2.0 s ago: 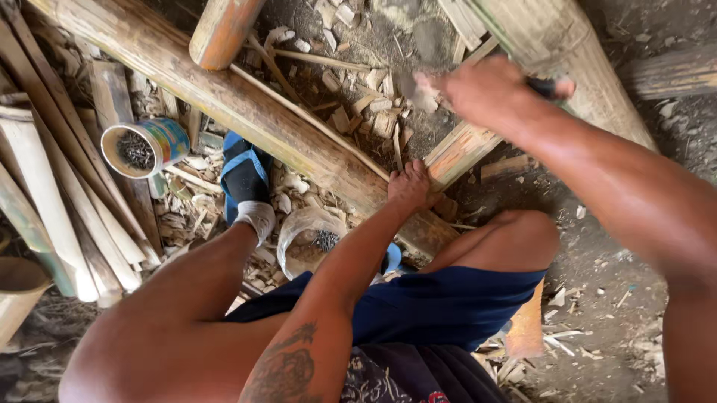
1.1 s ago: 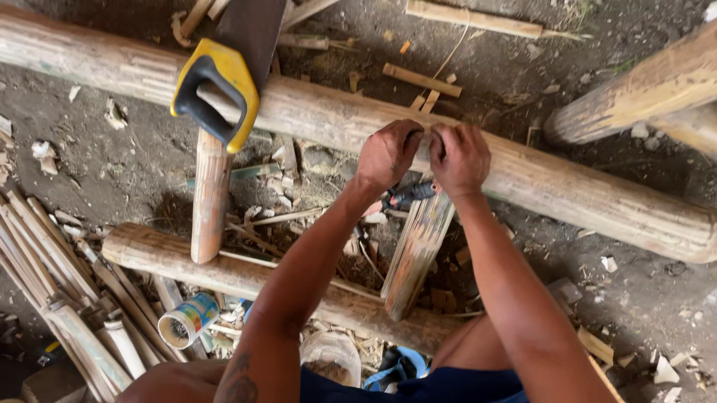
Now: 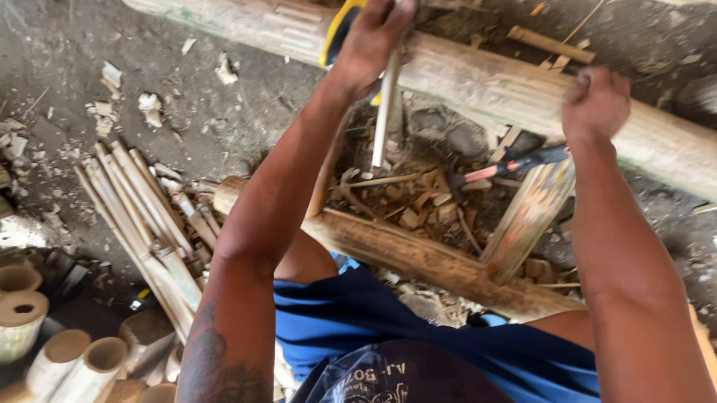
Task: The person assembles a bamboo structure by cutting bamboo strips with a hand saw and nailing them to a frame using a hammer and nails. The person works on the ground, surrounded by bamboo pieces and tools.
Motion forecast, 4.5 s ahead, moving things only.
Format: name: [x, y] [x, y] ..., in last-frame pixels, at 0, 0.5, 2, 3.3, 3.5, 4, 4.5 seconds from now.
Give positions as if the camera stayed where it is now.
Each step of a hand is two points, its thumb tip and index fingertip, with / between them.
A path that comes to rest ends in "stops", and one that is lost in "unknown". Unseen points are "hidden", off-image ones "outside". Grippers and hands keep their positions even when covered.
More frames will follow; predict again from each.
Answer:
hand saw with yellow handle: [345, 31] [429, 60] [517, 36] [381, 83] [375, 88] [371, 94] [367, 98]
flat bamboo strip: [389, 90] [311, 121] [323, 100] [264, 67] [258, 69] [276, 67] [278, 79]
left hand: [404, 11]/[411, 15] [337, 92]/[330, 63] [347, 76]/[334, 81] [339, 37]/[323, 20] [341, 37]/[325, 20] [330, 31]/[331, 44] [330, 30]/[326, 55]
right hand: [572, 83]/[567, 78] [414, 101]/[396, 53] [323, 163]/[323, 155] [402, 163]/[405, 156] [396, 158]/[400, 155] [392, 163]/[396, 160] [395, 180]/[397, 174]

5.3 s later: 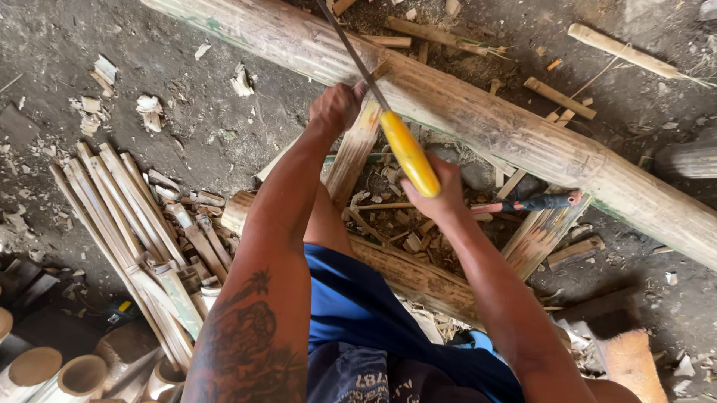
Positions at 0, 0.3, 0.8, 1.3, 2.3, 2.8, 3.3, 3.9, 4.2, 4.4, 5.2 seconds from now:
hand saw with yellow handle: [383, 107] [429, 181] [408, 151] [385, 111] [405, 132] [433, 150] [433, 144] [435, 190] [424, 168] [436, 181] [434, 142]
flat bamboo strip: [322, 121] [321, 123] [323, 122] [318, 120] [319, 119] [338, 124] [341, 113] [333, 109] [330, 113] [335, 112] [315, 62]
left hand: [365, 84]/[353, 101] [362, 85]/[349, 103] [362, 84]/[350, 106] [357, 84]/[346, 105] [353, 78]/[346, 82] [373, 88]/[373, 91] [389, 73]/[377, 84] [371, 75]/[364, 93] [370, 79]/[363, 96] [373, 78]/[361, 101] [275, 43]/[288, 45]
right hand: [415, 187]/[418, 179] [445, 224]/[444, 213] [432, 207]/[432, 192] [420, 189]/[423, 182] [423, 182]/[424, 181] [451, 217]/[451, 214] [450, 211]/[451, 208] [452, 239]/[452, 233] [444, 225]/[445, 220] [448, 225]/[450, 216] [446, 212]/[449, 205]

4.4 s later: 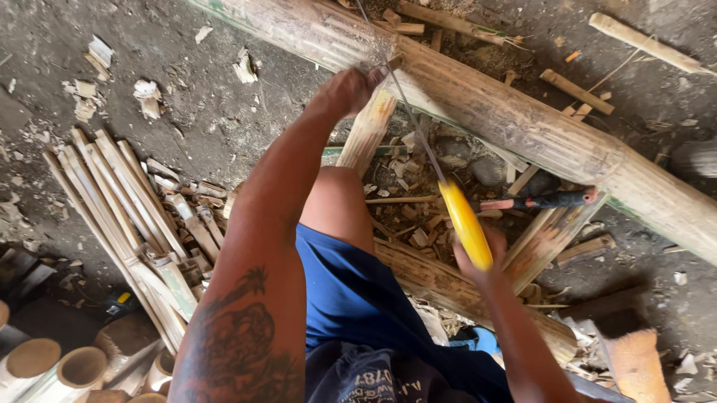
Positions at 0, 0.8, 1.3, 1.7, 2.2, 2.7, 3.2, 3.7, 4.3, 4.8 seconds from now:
hand saw with yellow handle: [438, 174] [436, 135] [423, 140] [423, 135] [429, 164] [424, 151] [397, 88] [441, 91] [424, 135] [413, 136]
flat bamboo strip: [336, 105] [316, 55] [332, 103] [331, 105] [327, 107] [327, 104] [328, 111] [365, 82] [379, 74] [376, 67]
left hand: [374, 70]/[363, 94] [275, 35]/[289, 37] [368, 73]/[354, 75] [385, 70]/[360, 101] [378, 69]/[357, 97] [368, 72]/[353, 92] [379, 74]/[360, 100] [361, 97]/[364, 98] [377, 73]/[378, 88] [374, 66]/[366, 83]
right hand: [450, 217]/[452, 209] [449, 205]/[451, 198] [433, 203]/[435, 203] [436, 201]/[437, 200] [447, 229]/[449, 223] [442, 209]/[442, 208] [421, 156]/[421, 147] [448, 160]/[451, 152] [436, 198]/[437, 197] [428, 199]/[428, 196]

